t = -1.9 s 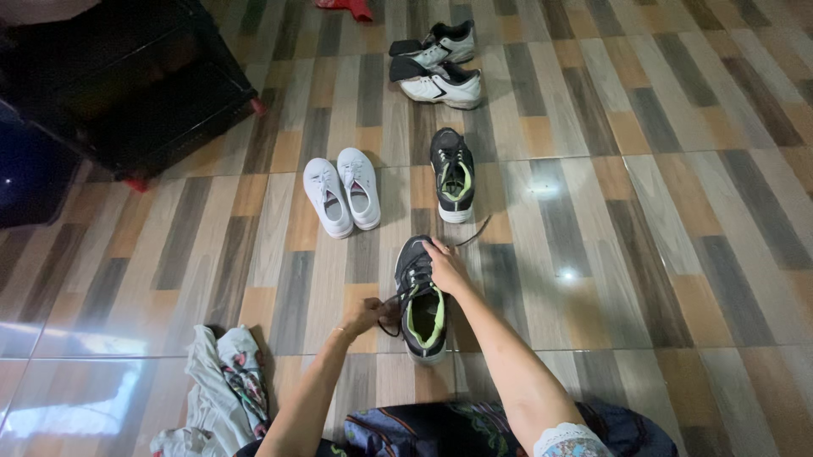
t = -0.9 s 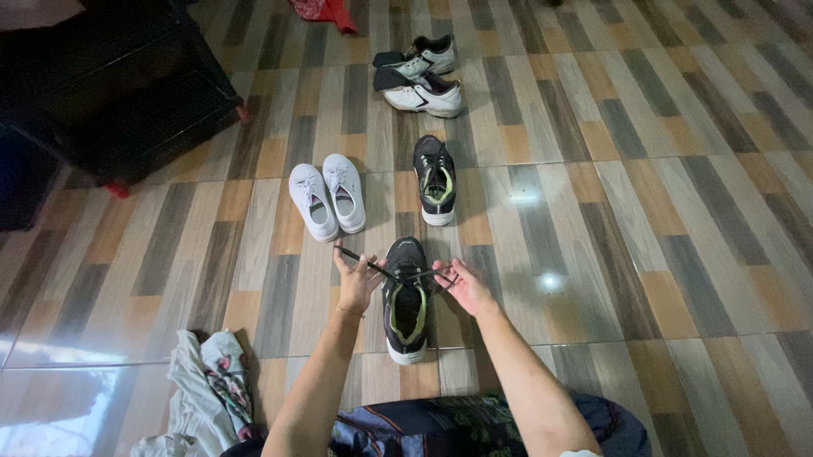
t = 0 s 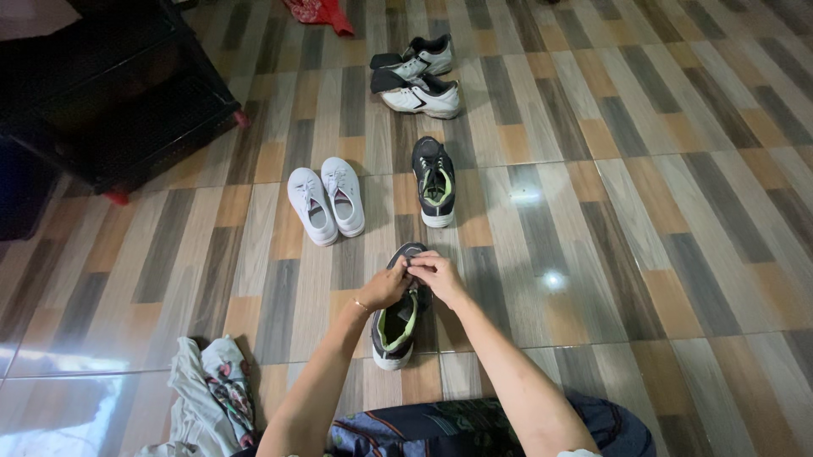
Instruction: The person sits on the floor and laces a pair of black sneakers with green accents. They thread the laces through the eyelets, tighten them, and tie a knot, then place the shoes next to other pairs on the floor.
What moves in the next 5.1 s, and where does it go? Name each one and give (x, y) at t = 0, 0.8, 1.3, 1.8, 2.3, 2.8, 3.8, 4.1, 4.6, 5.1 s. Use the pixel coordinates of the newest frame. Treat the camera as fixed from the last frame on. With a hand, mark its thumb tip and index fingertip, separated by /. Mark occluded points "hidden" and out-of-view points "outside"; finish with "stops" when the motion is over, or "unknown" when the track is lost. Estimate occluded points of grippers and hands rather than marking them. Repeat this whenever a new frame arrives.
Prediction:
left hand: (408, 279)/(404, 259) (393, 274)/(396, 268) (397, 275)/(401, 274) (359, 289)/(354, 293) (346, 302)/(343, 300) (348, 280)/(363, 285) (405, 293)/(400, 280) (402, 299)/(399, 270) (397, 313)/(396, 275) (377, 318)/(390, 285)
right hand: (410, 269)/(409, 264) (407, 274)/(409, 278) (415, 274)/(413, 276) (437, 285)/(434, 286) (453, 294)/(452, 295) (443, 300)/(442, 304) (413, 290)/(407, 285) (411, 291)/(406, 288) (409, 285)/(409, 279) (407, 281)/(406, 276)

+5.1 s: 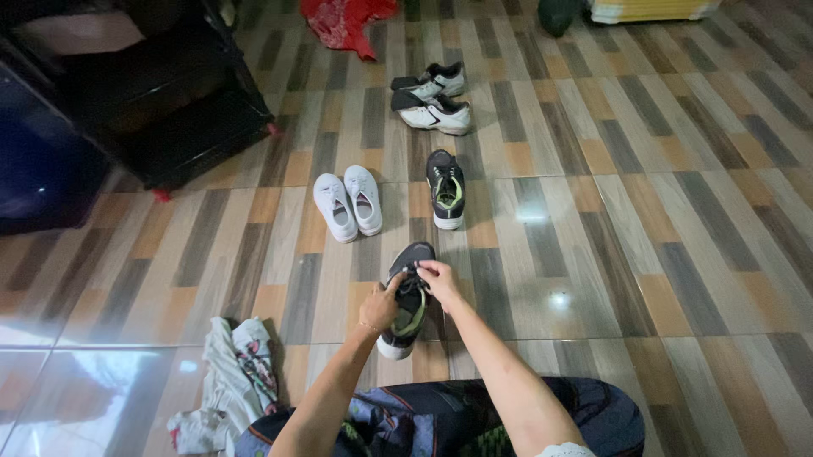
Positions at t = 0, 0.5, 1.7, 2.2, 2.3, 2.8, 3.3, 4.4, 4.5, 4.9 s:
black sneaker with green lining: (406, 302) (378, 255) (323, 247) (330, 237) (331, 235) (347, 237) (376, 224) (412, 172) (415, 172) (436, 166)
left hand: (390, 302)/(403, 274) (347, 271)/(360, 241) (290, 258)/(302, 218) (300, 251)/(305, 211) (300, 252)/(306, 212) (319, 248)/(326, 228) (342, 236)/(361, 202) (381, 175)/(391, 162) (388, 174)/(393, 160) (418, 171)/(416, 158)
right hand: (419, 271)/(418, 267) (378, 233)/(381, 225) (328, 224)/(322, 211) (315, 232)/(319, 218) (317, 230)/(322, 218) (343, 188)/(339, 195) (369, 179)/(365, 187) (458, 137)/(455, 129) (458, 139)/(455, 131) (442, 179)/(457, 156)

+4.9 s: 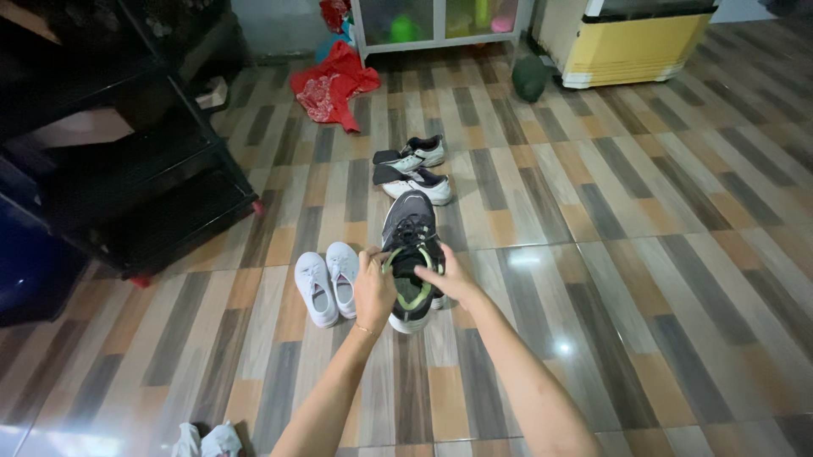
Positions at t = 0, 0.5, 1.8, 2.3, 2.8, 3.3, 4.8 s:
black sneaker with green lining: (410, 259) (456, 254) (415, 277) (418, 278) (417, 288) (409, 312) (412, 334)
black sneaker with green lining: (437, 292) (437, 292) (437, 292) (454, 249) (451, 266) (443, 294) (451, 320)
white canvas sneaker: (315, 288) (315, 288) (315, 288) (315, 288) (315, 292) (337, 316) (334, 341)
white canvas sneaker: (343, 277) (343, 277) (343, 277) (343, 277) (349, 277) (369, 304) (371, 339)
left hand: (389, 269)/(386, 256) (445, 267)/(442, 255) (398, 293)/(396, 289) (386, 301)/(367, 285) (361, 316)/(349, 312) (384, 350)/(377, 340) (377, 394)/(364, 375)
right hand: (418, 270)/(434, 242) (471, 277)/(483, 252) (430, 290)/(438, 276) (430, 289)/(446, 261) (432, 300)/(450, 272) (424, 322)/(442, 312) (427, 338)/(447, 331)

